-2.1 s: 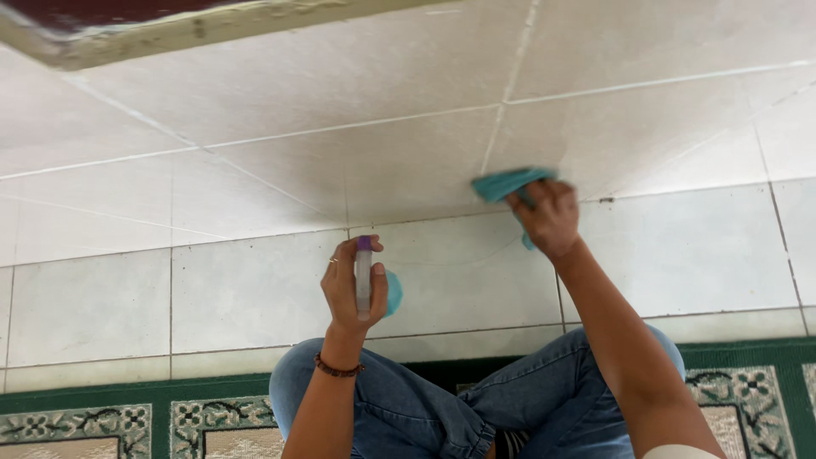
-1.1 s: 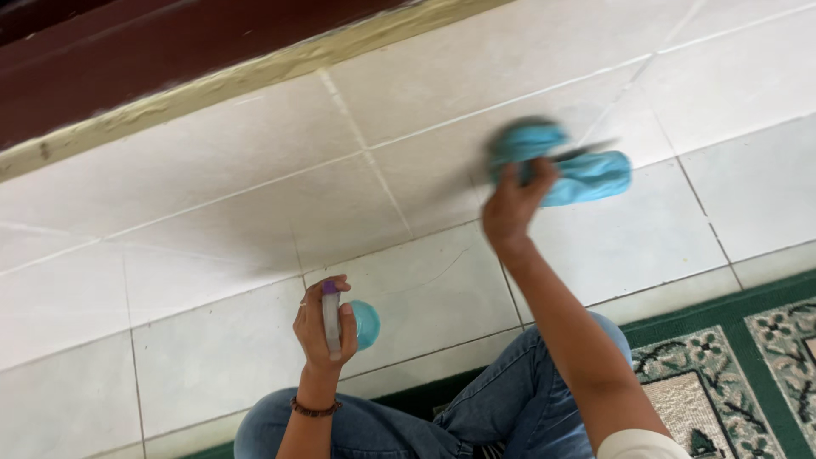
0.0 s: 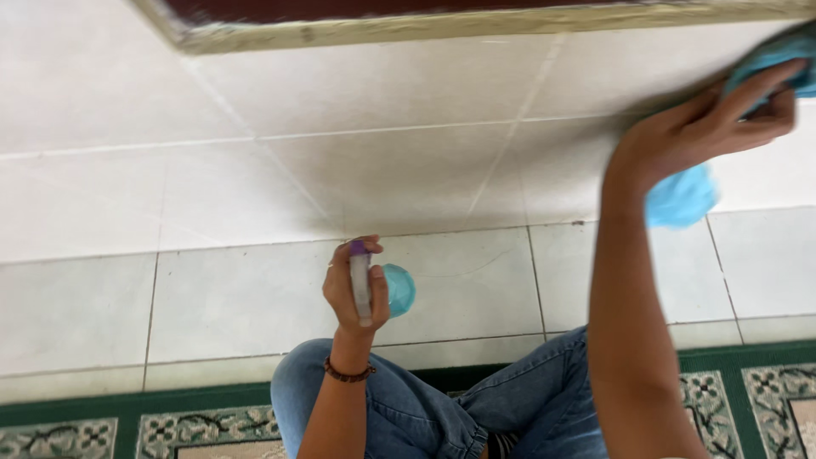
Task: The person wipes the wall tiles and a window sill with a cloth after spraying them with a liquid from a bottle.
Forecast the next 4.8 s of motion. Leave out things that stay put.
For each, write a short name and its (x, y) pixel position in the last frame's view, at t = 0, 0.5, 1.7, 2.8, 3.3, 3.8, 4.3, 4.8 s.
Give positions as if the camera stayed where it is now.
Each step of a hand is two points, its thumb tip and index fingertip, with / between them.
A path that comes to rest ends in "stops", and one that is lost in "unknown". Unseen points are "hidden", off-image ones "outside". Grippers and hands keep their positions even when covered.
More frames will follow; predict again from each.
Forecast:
blue spray bottle with purple nozzle: (377, 287) (328, 277) (256, 294) (277, 282) (322, 272) (331, 269) stops
teal cleaning cloth: (739, 115) (471, 78) (354, 143) (431, 129) (423, 174) (427, 189) (367, 138) (366, 71)
left hand: (371, 259)/(361, 239) (317, 247)/(306, 231) (260, 269)/(229, 256) (284, 263)/(256, 246) (333, 251)/(305, 231) (343, 253)/(317, 231) (348, 253)/(324, 231) (340, 249)/(315, 227)
right hand: (726, 90)/(783, 72) (471, 88)/(505, 72) (345, 140)/(347, 134) (442, 121)/(466, 114) (430, 183)/(423, 175) (434, 199)/(416, 194) (364, 149)/(353, 134) (355, 45)/(338, 18)

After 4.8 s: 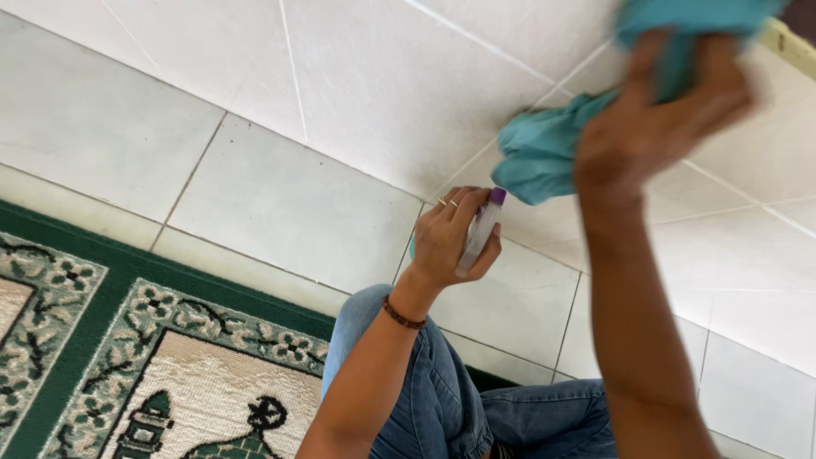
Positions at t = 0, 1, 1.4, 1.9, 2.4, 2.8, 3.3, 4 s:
blue spray bottle with purple nozzle: (476, 235) (547, 356) (549, 346) (400, 312) (369, 336) (338, 320) (400, 309) (491, 323)
teal cleaning cloth: (625, 89) (612, 307) (633, 290) (526, 249) (425, 244) (443, 313) (557, 277) (597, 300)
left hand: (492, 222)/(489, 191) (587, 327)/(615, 314) (629, 300)/(644, 260) (467, 222)/(471, 210) (424, 278)/(447, 268) (414, 283)/(433, 286) (486, 294)/(517, 269) (583, 317)/(595, 315)
right hand: (633, 63)/(648, 35) (664, 311)/(647, 277) (692, 296)/(637, 248) (593, 264)/(578, 187) (496, 211)/(500, 161) (489, 278)/(468, 229) (602, 251)/(576, 219) (628, 258)/(576, 236)

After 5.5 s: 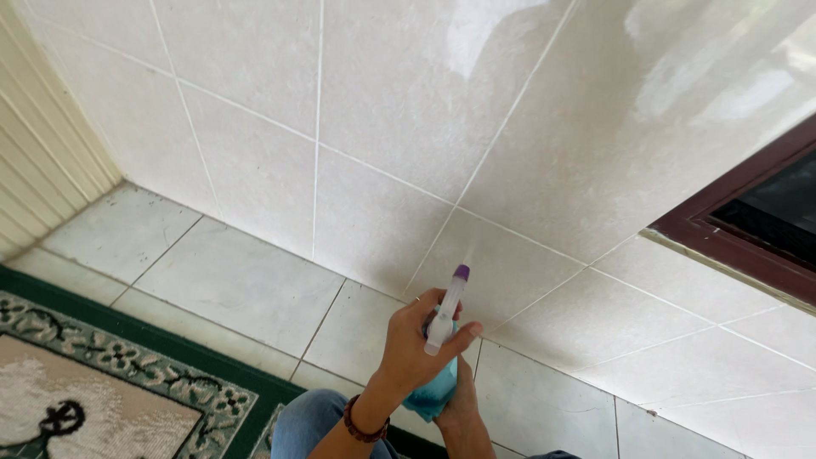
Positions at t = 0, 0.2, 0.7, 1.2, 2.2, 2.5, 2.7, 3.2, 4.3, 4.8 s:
blue spray bottle with purple nozzle: (437, 347) (441, 349) (437, 331) (423, 322) (441, 329) (435, 331) (434, 331) (430, 336) (430, 320) (433, 318)
teal cleaning cloth: (431, 400) (434, 400) (569, 298) (781, 137) (696, 129) (661, 171) (620, 184) (647, 74) (809, 86) (625, 212)
left hand: (481, 331)/(459, 305) (473, 324)/(461, 304) (459, 303)/(462, 286) (436, 302)/(442, 288) (456, 319)/(460, 301) (450, 316)/(453, 296) (448, 314)/(449, 294) (444, 325)/(446, 304) (444, 307)/(446, 285) (445, 308)/(450, 285)
right hand: (449, 342)/(427, 331) (453, 337)/(430, 329) (777, 117)/(792, 97) (656, 154)/(717, 121) (689, 134)/(752, 106) (658, 184)/(664, 160) (602, 223)/(617, 181) (625, 119)/(652, 86) (739, 143)/(791, 104) (618, 234)/(647, 194)

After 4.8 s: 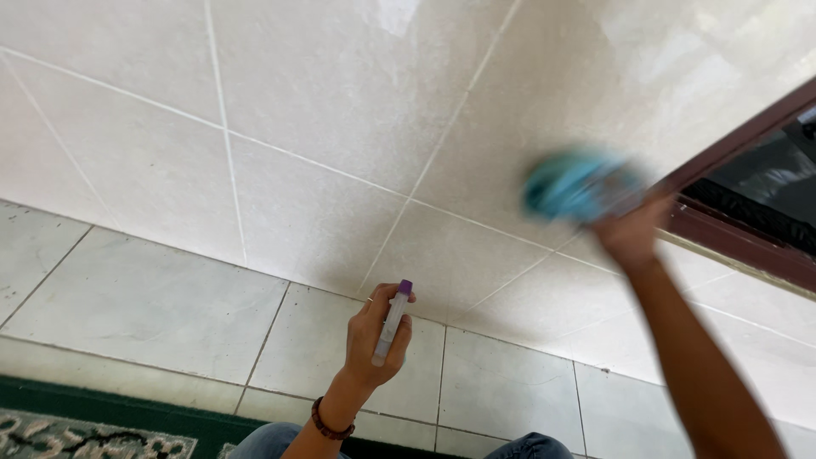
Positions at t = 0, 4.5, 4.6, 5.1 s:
blue spray bottle with purple nozzle: (389, 331) (371, 331) (366, 332) (364, 328)
teal cleaning cloth: (583, 186) hidden (459, 80) (639, 111)
left hand: (402, 318)/(404, 293) (390, 315)/(394, 288) (383, 315)/(387, 285) (381, 313)/(385, 285)
right hand: (577, 210)/(604, 165) (522, 59)/(550, 21) (461, 143)/(473, 109) (612, 155)/(637, 124)

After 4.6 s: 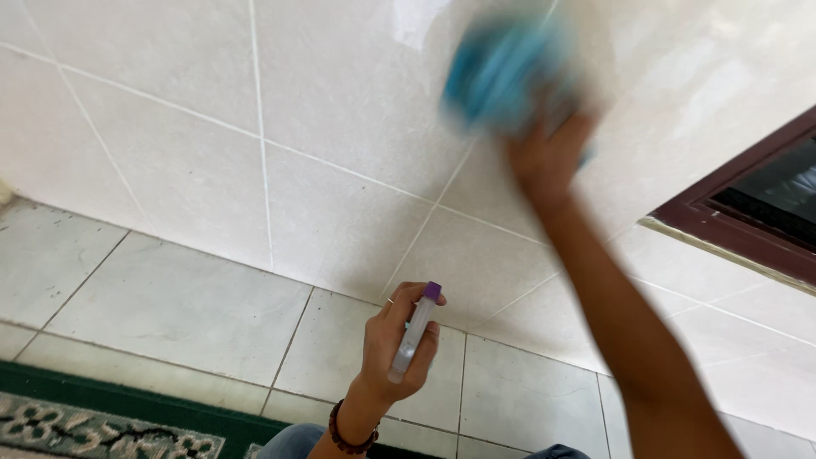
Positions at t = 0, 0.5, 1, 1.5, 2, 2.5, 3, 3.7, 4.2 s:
blue spray bottle with purple nozzle: (412, 340) (411, 336) (409, 352) (430, 363) (396, 389) (380, 376) (370, 374) (355, 363) (358, 362)
teal cleaning cloth: (510, 77) (712, 111) (598, 255) (557, 293) (476, 321) (478, 307) (514, 235) (430, 279) (478, 349)
left hand: (429, 323)/(434, 293) (427, 321)/(433, 293) (424, 333)/(432, 304) (442, 349)/(454, 320) (410, 371)/(418, 350) (401, 366)/(403, 346) (391, 367)/(386, 346) (379, 354)/(374, 325) (387, 356)/(384, 325)
right hand: (508, 142)/(525, 107) (676, 158)/(709, 125) (588, 278)/(587, 261) (552, 304)/(552, 306) (481, 334)/(482, 318) (483, 316)/(488, 310) (462, 292)/(466, 285) (424, 309)/(420, 299) (477, 364)/(476, 364)

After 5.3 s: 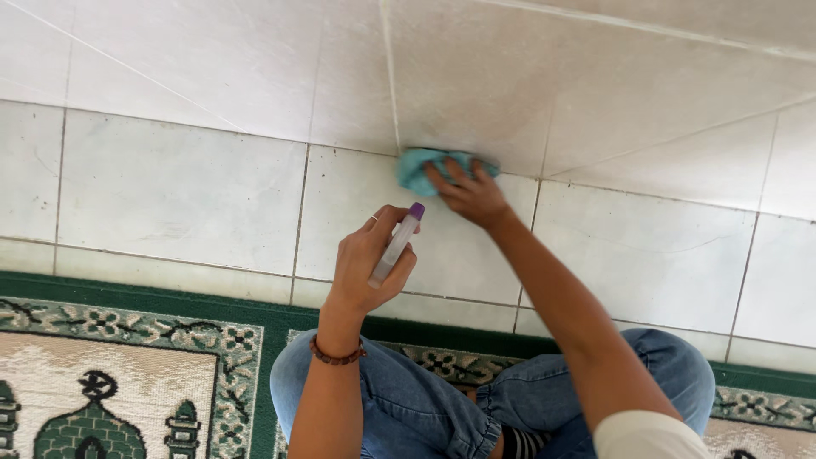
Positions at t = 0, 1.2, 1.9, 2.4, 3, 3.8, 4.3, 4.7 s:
blue spray bottle with purple nozzle: (394, 251) (398, 261) (400, 267) (400, 272) (413, 271) (391, 272) (378, 274) (366, 268)
teal cleaning cloth: (440, 170) (484, 163) (459, 180) (614, 177) (686, 98) (445, 126) outside (424, 114)
left hand: (408, 246)/(413, 220) (413, 253)/(417, 221) (415, 263)/(421, 236) (413, 266)/(423, 244) (426, 263)/(428, 234) (409, 263)/(405, 228) (399, 262)/(388, 226) (389, 252)/(369, 216)
right hand: (452, 187)/(446, 177) (488, 176)/(489, 172) (467, 193)/(463, 185) (578, 174)/(594, 168) (599, 118)/(614, 110) (446, 151)/(447, 139) (542, 35)/(554, 25) (432, 153)/(427, 144)

